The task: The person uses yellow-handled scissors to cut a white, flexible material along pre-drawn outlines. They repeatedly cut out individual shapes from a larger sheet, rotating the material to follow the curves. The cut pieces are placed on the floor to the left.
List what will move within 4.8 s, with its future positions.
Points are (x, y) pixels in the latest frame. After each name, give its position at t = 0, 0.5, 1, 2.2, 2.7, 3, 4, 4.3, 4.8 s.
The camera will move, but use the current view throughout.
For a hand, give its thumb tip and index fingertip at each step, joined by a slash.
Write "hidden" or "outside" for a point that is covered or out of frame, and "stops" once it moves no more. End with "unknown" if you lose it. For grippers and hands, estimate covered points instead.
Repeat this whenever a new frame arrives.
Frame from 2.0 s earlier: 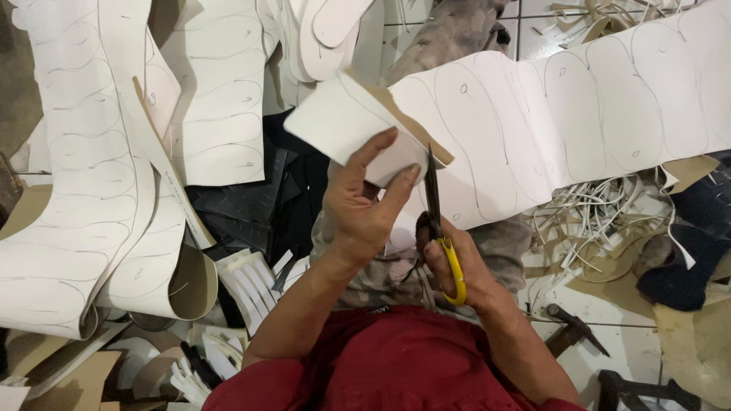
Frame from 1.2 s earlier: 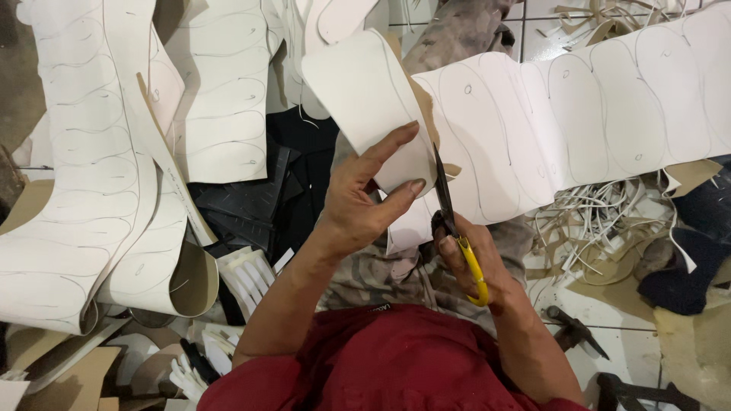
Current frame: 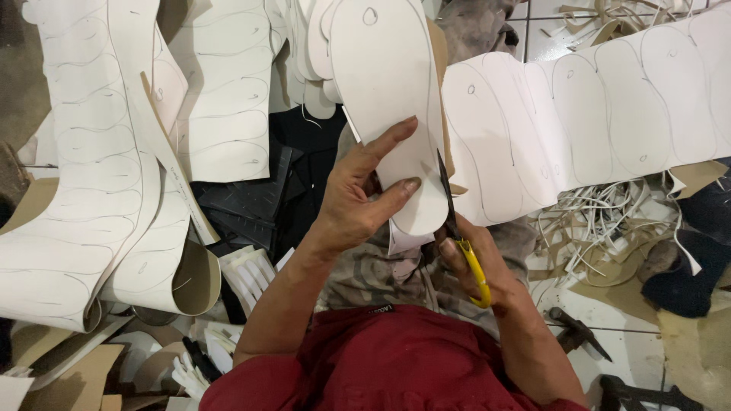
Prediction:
yellow-handled scissors: (452, 226) (454, 238) (476, 263) (472, 296) (459, 224) (460, 215) (455, 217) (457, 213) (459, 210)
white insole cutout: (391, 114) (386, 123) (407, 149) (418, 175) (412, 174) (419, 183) (395, 166) (412, 200) (410, 202)
left hand: (417, 182)/(408, 122) (395, 156)/(391, 107) (418, 181)/(414, 124) (420, 180)/(400, 122) (415, 182)/(401, 126) (424, 190)/(416, 135) (406, 182)/(400, 131) (422, 194)/(415, 146) (419, 196)/(416, 147)
right hand: (446, 237)/(435, 242) (442, 246)/(438, 252) (452, 247)/(441, 244) (431, 259)/(429, 227) (438, 246)/(432, 222) (446, 243)/(426, 212) (450, 236)/(450, 243) (452, 232)/(432, 213) (457, 223)/(448, 239)

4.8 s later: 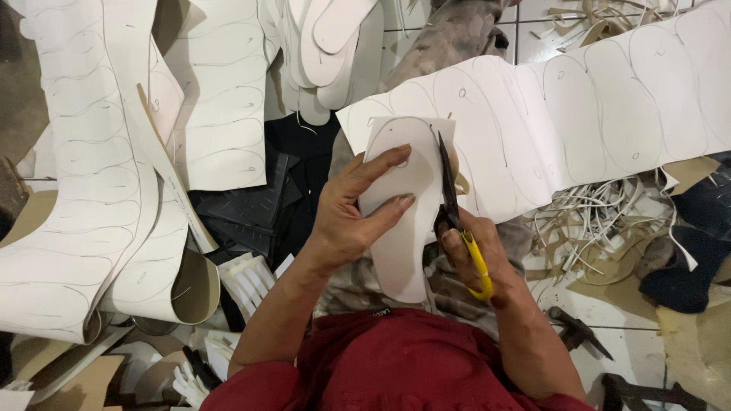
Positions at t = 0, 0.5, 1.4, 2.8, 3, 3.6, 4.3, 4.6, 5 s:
yellow-handled scissors: (452, 212) (459, 207) (467, 215) (438, 213) (439, 210) (448, 215) (456, 222) stops
white insole cutout: (401, 205) (403, 218) (380, 226) (345, 162) (342, 170) (338, 160) (329, 144) (327, 143) (341, 144)
left hand: (410, 200)/(405, 151) (418, 216)/(426, 172) (395, 220)/(419, 179) (424, 181)/(392, 146) (429, 184)/(398, 152) (426, 181)/(406, 149) (409, 188)/(399, 154) (404, 187)/(394, 150) (417, 207)/(411, 169)
right hand: (451, 225)/(442, 241) (444, 223)/(433, 219) (466, 233)/(469, 240) (425, 240)/(413, 209) (431, 237)/(420, 205) (442, 240)/(425, 239) (456, 239)/(455, 249) (457, 243)/(459, 250) (452, 240)/(450, 238)

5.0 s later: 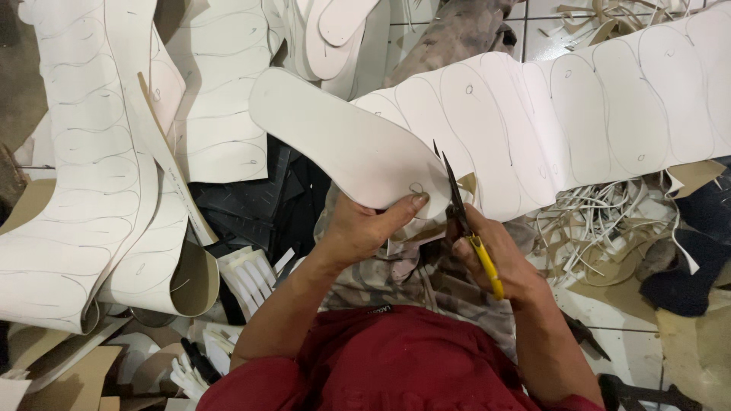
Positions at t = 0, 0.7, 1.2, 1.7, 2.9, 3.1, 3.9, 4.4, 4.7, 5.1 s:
yellow-handled scissors: (463, 218) (469, 213) (455, 226) (494, 222) (499, 217) (501, 217) (543, 228) (554, 246) (550, 247) (548, 254)
white insole cutout: (345, 139) (353, 141) (365, 169) (351, 149) (342, 39) stops
long white sheet with drawn outlines: (564, 121) (564, 121) (564, 121) (564, 121) (564, 121) (564, 121) (564, 121) (564, 121) (564, 121) (585, 134)
curled tan and white offcut strip: (465, 187) (465, 187) (465, 187) (465, 187) (465, 187) (465, 187) (451, 233) (505, 278) (483, 283) (483, 283)
left hand: (422, 205)/(417, 166) (410, 215)/(408, 169) (385, 195)/(374, 158) (356, 160)/(337, 122) (393, 203)/(351, 155) (374, 187)/(354, 150) (432, 255)/(439, 251) (536, 291)/(565, 238) (414, 202)/(382, 162) (426, 216)/(418, 177)
right hand: (456, 239)/(454, 237) (463, 237)/(467, 240) (425, 240)/(430, 232) (469, 235)/(470, 252) (474, 229)/(474, 239) (475, 228)/(474, 238) (513, 228)/(515, 243) (530, 243)/(530, 251) (521, 244)/(514, 254) (510, 267)/(516, 251)

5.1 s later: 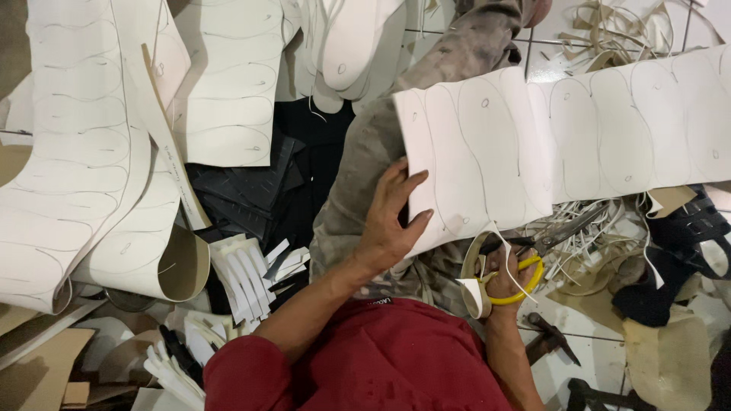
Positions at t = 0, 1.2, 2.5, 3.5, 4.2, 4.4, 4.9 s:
yellow-handled scissors: (535, 248) (461, 256) (455, 257) (446, 255) (446, 239) (443, 244) (437, 226)
long white sheet with drawn outlines: (565, 137) (546, 124) (541, 127) stops
left hand: (429, 209)/(424, 171) (441, 193)/(425, 134) (422, 199)/(415, 149) (402, 186)/(394, 145) (400, 182)/(393, 147) (392, 170)/(369, 122) (398, 186)/(376, 137)
right hand: (499, 260)/(505, 245) (467, 275)/(447, 285) (450, 265)/(453, 284) (442, 264)/(443, 289) (440, 244)/(432, 269) (438, 244)/(431, 266) (444, 229)/(428, 249)

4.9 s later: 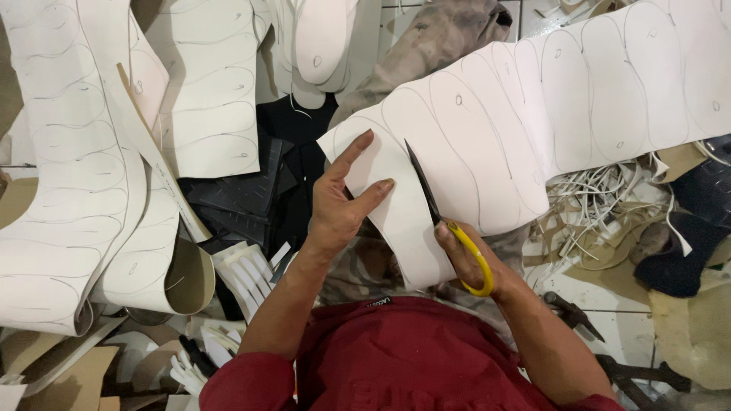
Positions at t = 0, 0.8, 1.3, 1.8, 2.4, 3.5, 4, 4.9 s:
yellow-handled scissors: (439, 220) (429, 201) (408, 213) (434, 217) (429, 233) (434, 233) (434, 232) (446, 239)
white insole cutout: hidden (376, 200) (352, 191) (343, 143) (331, 125) (340, 127) (342, 131) (358, 145)
left hand: (390, 183)/(364, 132) (380, 192)/(357, 138) (357, 183)/(329, 132) (387, 198)/(369, 148) (395, 183)/(353, 120) (385, 186)/(365, 126) (381, 180)/(366, 128) (393, 188)/(373, 127)
right hand: (446, 224)/(429, 245) (428, 209)/(438, 233) (399, 227)/(385, 240) (423, 229)/(420, 260) (428, 257)/(415, 257) (420, 249)/(422, 244) (433, 243)/(431, 254) (431, 247)/(430, 249)

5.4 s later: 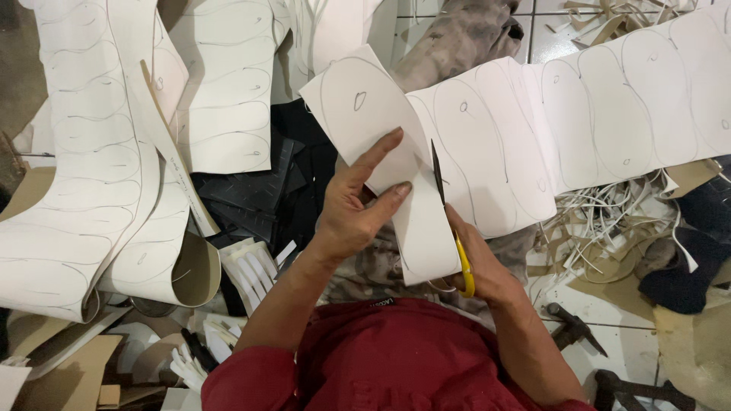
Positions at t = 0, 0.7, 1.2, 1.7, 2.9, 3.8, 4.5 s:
yellow-handled scissors: (450, 221) (446, 214) (454, 212) (452, 213) (468, 215) (516, 201) (455, 213)
white insole cutout: (389, 167) (396, 194) (411, 197) (397, 196) (383, 214) (299, 126) (349, 123)
left hand: (408, 186)/(396, 132) (402, 188)/(391, 138) (415, 198)/(411, 153) (402, 194)/(399, 151) (398, 211)/(411, 171) (219, 128)/(189, 105) (426, 174)/(403, 128)
right hand: (433, 261)/(426, 225) (449, 231)/(431, 240) (452, 223)/(431, 223) (452, 231)/(446, 238) (466, 235)/(473, 239) (507, 207)/(494, 230) (447, 231)/(424, 217)

